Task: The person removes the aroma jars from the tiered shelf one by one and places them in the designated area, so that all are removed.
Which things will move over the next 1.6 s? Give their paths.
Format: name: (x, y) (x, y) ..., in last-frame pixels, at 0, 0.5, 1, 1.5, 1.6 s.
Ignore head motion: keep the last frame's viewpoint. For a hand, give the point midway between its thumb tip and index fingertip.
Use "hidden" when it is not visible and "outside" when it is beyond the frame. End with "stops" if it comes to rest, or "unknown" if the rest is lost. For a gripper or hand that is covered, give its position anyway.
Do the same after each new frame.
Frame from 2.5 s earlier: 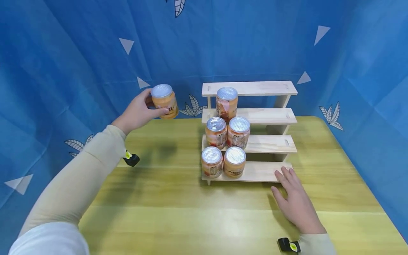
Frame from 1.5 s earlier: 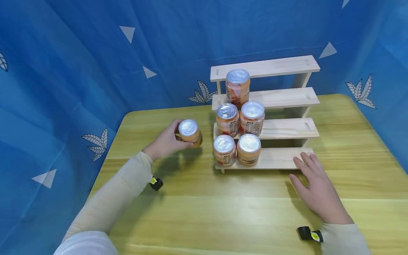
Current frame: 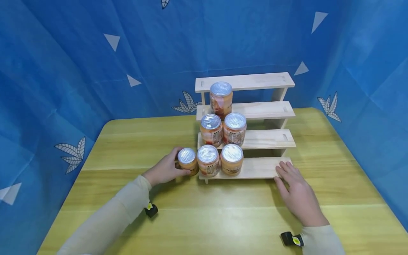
left hand: (191, 160) (182, 135) (198, 104) (220, 92) (221, 91)

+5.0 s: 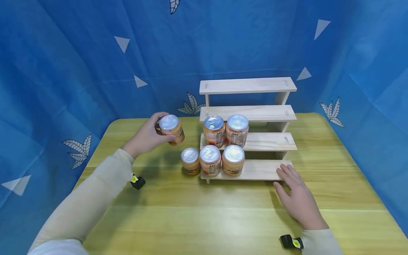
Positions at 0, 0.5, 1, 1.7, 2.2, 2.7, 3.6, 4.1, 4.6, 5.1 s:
orange aroma jar with silver lid: (172, 130) (168, 146) (171, 157) (171, 161) stops
orange aroma jar with silver lid: (214, 131) (214, 131) (214, 131) (214, 131) (214, 131) (214, 131) (214, 131) (214, 131) (211, 131) (206, 131)
left hand: (174, 125) (171, 141) (174, 153) (177, 158) (177, 151) (190, 142) (214, 124) (218, 124) (216, 127) (209, 127)

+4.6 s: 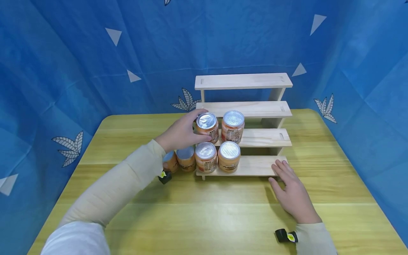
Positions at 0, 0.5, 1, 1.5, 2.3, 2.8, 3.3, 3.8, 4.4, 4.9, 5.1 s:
orange aroma jar with silver lid: (207, 127) (202, 128) (194, 129) (182, 132) (150, 136) (132, 146) (138, 158) (144, 161) (148, 162) (162, 157) (162, 157)
left hand: (212, 124) (204, 124) (198, 125) (185, 128) (153, 131) (136, 141) (143, 153) (149, 157) (152, 157) (160, 143) (175, 139)

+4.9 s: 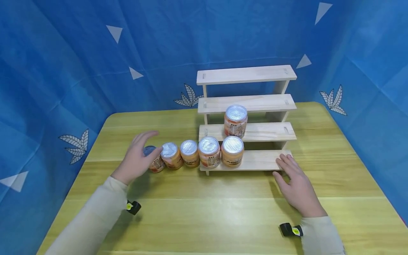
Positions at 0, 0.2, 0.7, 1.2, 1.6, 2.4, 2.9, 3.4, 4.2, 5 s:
orange aroma jar with silver lid: (236, 121) (236, 121) (236, 121) (236, 121) (236, 121) (233, 119) (218, 116) (197, 115) (173, 140) (185, 166)
left hand: (163, 140) (178, 135) (214, 123) (233, 117) (240, 115) (237, 113) (222, 108) (200, 109) (176, 134) (189, 164)

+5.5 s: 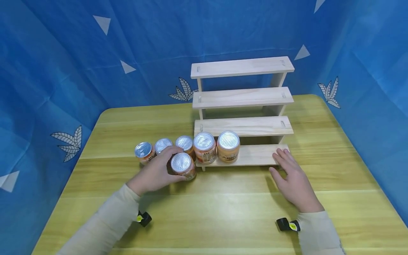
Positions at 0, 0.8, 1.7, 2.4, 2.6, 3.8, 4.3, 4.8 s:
orange aroma jar with silver lid: (205, 148) (205, 148) (205, 148) (204, 149) (203, 148) (160, 151) (153, 162) (155, 170)
left hand: (188, 164) (189, 164) (205, 145) (207, 142) (206, 142) (162, 144) (155, 156) (160, 166)

